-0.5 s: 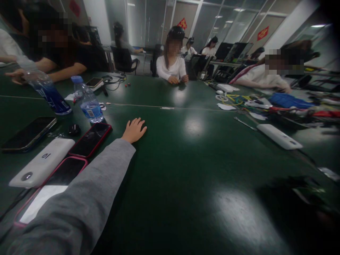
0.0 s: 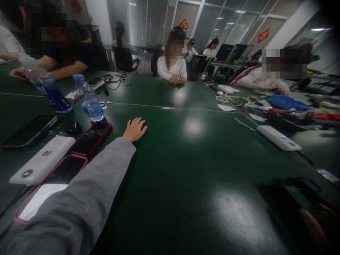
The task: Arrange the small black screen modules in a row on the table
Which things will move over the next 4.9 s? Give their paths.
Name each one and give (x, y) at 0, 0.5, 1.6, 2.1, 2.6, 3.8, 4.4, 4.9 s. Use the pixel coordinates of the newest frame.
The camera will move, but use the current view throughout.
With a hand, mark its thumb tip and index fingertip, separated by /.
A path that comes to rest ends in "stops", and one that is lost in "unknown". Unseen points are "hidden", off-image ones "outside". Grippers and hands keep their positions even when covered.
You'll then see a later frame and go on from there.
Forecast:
black module casing: hidden (309, 195) (309, 195) (262, 168) (240, 155) (176, 120) stops
left hand: (146, 127)/(145, 120) (147, 127)/(146, 121) (147, 127)/(145, 121) (146, 127)/(145, 121) (146, 126)/(145, 120) (147, 127)/(145, 121) (161, 131)/(159, 118) (159, 130)/(159, 117)

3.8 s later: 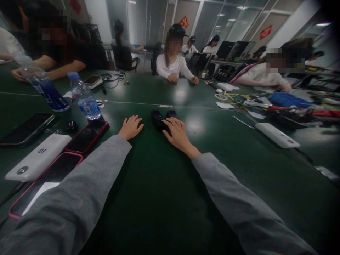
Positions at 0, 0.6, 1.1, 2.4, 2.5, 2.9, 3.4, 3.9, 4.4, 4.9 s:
black module casing: (157, 119) (154, 121) (155, 118) (153, 117) (153, 117) (155, 117) (155, 117) (155, 117) (156, 118) (155, 110)
black module casing: (171, 117) (171, 119) (171, 118) (180, 118) (181, 118) (184, 119) (194, 118) (183, 115) (185, 120) (185, 120)
left hand: (143, 125)/(142, 119) (157, 129)/(156, 115) (156, 128)/(155, 114) (145, 126)/(146, 122) (146, 127)/(147, 124) (145, 125)/(146, 123) (135, 121)/(134, 116) stops
right hand: (165, 130)/(163, 120) (169, 125)/(171, 114) (169, 128)/(172, 116) (176, 127)/(180, 116) (177, 127)/(181, 116) (181, 127)/(186, 116) (192, 124)/(197, 116) (183, 122)/(186, 112) (154, 124)/(161, 110) (152, 121)/(156, 106)

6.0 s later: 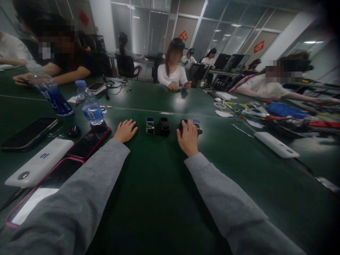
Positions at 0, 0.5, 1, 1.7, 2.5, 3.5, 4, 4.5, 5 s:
black module casing: (183, 127) (180, 127) (180, 127) (177, 126) (177, 124) (174, 126) stops
left hand: (137, 128)/(136, 122) (136, 128)/(135, 122) (136, 128)/(135, 122) (136, 128)/(136, 122) (137, 127)/(136, 122) (146, 134)/(146, 126) (145, 133)/(146, 127) stops
right hand: (178, 130)/(182, 121) (186, 129)/(190, 120) (192, 133)/(194, 127) (178, 134)/(178, 124) (170, 137)/(170, 125) (175, 134)/(176, 125) (169, 139)/(166, 128) (168, 140)/(165, 128) (173, 135)/(173, 125)

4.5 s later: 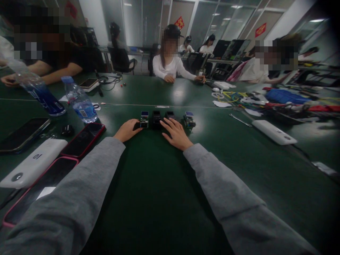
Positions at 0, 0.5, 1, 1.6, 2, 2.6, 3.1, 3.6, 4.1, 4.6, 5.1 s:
green circuit board with screen: (189, 120) (189, 120) (188, 119) (182, 119) stops
left hand: (141, 128)/(141, 124) (141, 129)/(141, 124) (141, 129)/(141, 124) (141, 129)/(141, 124) (139, 130)/(141, 124) (126, 114)/(111, 98) (134, 124)/(133, 117) unknown
right hand: (164, 133)/(160, 122) (168, 129)/(168, 118) (185, 122)/(193, 113) (181, 123)/(184, 116) (179, 124)/(182, 115) (185, 119)/(197, 106) (183, 121)/(189, 109) (179, 127)/(179, 117) (178, 127)/(179, 117) (180, 125)/(179, 119) (180, 125)/(180, 120)

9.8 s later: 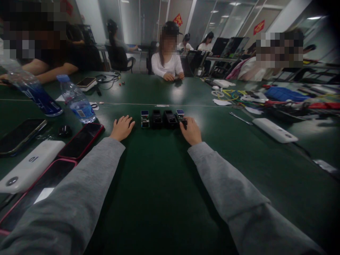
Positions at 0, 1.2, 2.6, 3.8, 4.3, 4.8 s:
green circuit board with screen: (182, 118) (182, 118) (180, 117) hidden hidden (310, 190)

